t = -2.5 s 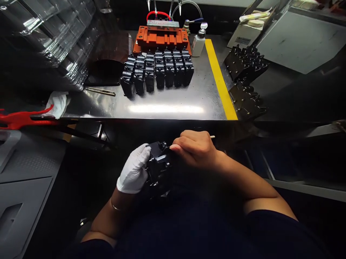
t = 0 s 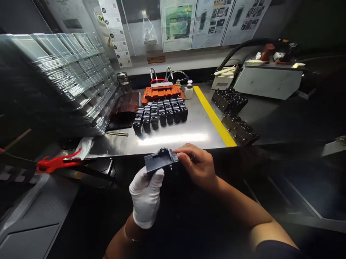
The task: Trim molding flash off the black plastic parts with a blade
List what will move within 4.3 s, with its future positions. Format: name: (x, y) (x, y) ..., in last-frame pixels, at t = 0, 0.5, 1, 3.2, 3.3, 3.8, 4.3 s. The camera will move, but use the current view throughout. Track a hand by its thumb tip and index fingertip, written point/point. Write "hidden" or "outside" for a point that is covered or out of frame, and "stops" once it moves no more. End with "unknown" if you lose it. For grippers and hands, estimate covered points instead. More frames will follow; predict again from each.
stack of black plastic parts: (161, 161) (162, 166) (162, 168) hidden (158, 180) (167, 180) (218, 116)
right hand: (178, 155)/(173, 154) (179, 162)/(172, 157) (178, 165)/(172, 163) (187, 172)/(183, 171) (186, 177)/(184, 171) (184, 195)/(184, 184) (221, 124)/(225, 129)

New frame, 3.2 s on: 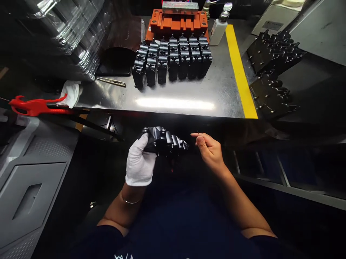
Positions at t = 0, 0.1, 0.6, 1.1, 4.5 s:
stack of black plastic parts: hidden (165, 142) (173, 143) (257, 75) (216, 66)
right hand: (197, 138)/(190, 136) (195, 143)/(191, 136) (189, 159)/(189, 149) (259, 83)/(259, 92) (274, 195)/(261, 196)

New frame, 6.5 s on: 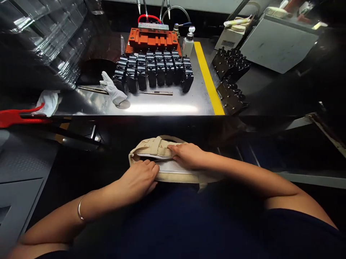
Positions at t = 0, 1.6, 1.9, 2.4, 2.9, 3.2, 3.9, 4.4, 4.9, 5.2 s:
beige canvas bag: (168, 161) (169, 160) (170, 164) (168, 164) (169, 163) (172, 159) (172, 159) (170, 163) (171, 163) (180, 167)
orange blade case: hidden hidden hidden hidden hidden (170, 164) (196, 162) (189, 167) (193, 158) (157, 148)
left hand: (155, 179)/(156, 174) (168, 168)/(167, 173) (169, 174)/(169, 171) unknown
right hand: (173, 157)/(169, 148) (176, 182)/(176, 168) (177, 191)/(187, 184) (181, 187)/(185, 187) (181, 184)/(183, 185) (194, 162)/(189, 155) (218, 171)/(220, 177) (216, 174)/(216, 178) (220, 170)/(218, 171) (234, 175)/(233, 178)

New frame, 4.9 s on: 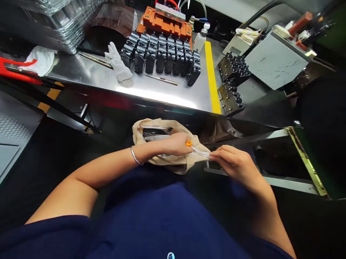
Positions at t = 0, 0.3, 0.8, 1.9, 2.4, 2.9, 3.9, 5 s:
beige canvas bag: (168, 145) (175, 150) (166, 136) hidden hidden hidden hidden hidden
orange blade case: (189, 143) (156, 129) (130, 136) (152, 133) (161, 128) (151, 119) (155, 87) (147, 94)
small orange case cap: hidden hidden hidden hidden (165, 125) (157, 116) (180, 80) (176, 79)
left hand: (191, 149)/(185, 150) (153, 133)/(152, 133) (140, 128)/(139, 127) (156, 129)/(150, 140) (164, 127)/(163, 131) (154, 120)/(155, 118) (152, 85)/(155, 85) (147, 95)/(151, 94)
right hand: (212, 156)/(209, 158) (222, 162)/(220, 165) (175, 150)/(173, 144) unknown

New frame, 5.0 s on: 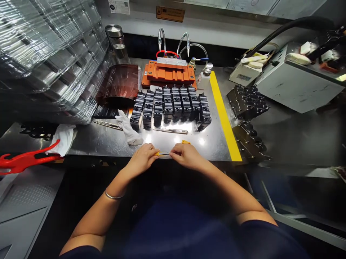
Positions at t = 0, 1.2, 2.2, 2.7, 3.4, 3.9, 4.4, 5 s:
orange blade case: (156, 154) (159, 163) (155, 159) (156, 161) (156, 157) (157, 155) (155, 150) (154, 149)
thin steel blade: (165, 154) (165, 164) (162, 160) (163, 161) (160, 156) (170, 145) stops
left hand: (157, 156)/(160, 153) (161, 166)/(163, 167) (158, 162)/(160, 163) (159, 163)/(160, 165) (158, 159)/(162, 159) (158, 157)/(161, 155) (155, 151)/(157, 149) (151, 150)/(154, 148)
right hand: (171, 154)/(171, 157) (177, 161)/(181, 166) (171, 158)/(177, 161) (173, 157)/(178, 161) (172, 154)/(178, 156) (185, 148)/(190, 152) (180, 150)/(181, 151) (186, 142)/(189, 142)

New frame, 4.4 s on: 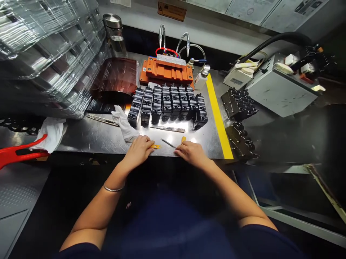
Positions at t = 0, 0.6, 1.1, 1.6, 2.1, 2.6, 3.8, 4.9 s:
slim metal utility knife: (169, 129) (169, 129) (169, 129) (169, 129) (167, 132) (159, 139) (132, 136) (155, 143)
orange blade case: (154, 147) (152, 146) (157, 145) (160, 149) (123, 139) (115, 137) stops
small orange case cap: (183, 139) (185, 139) (171, 145) hidden hidden hidden hidden hidden
left hand: (153, 148)/(155, 146) (149, 147)/(152, 146) (153, 147)/(155, 147) (157, 151)/(159, 151) (126, 139)/(128, 137) (162, 137)/(163, 137) (131, 130)/(133, 129) (160, 140)/(159, 140)
right hand: (177, 148)/(178, 149) (183, 140)/(186, 140) (172, 149)/(171, 146) (166, 150)/(163, 149) (177, 133)/(176, 133) (166, 151)/(162, 150) (176, 149)/(173, 156) (160, 146)/(162, 155)

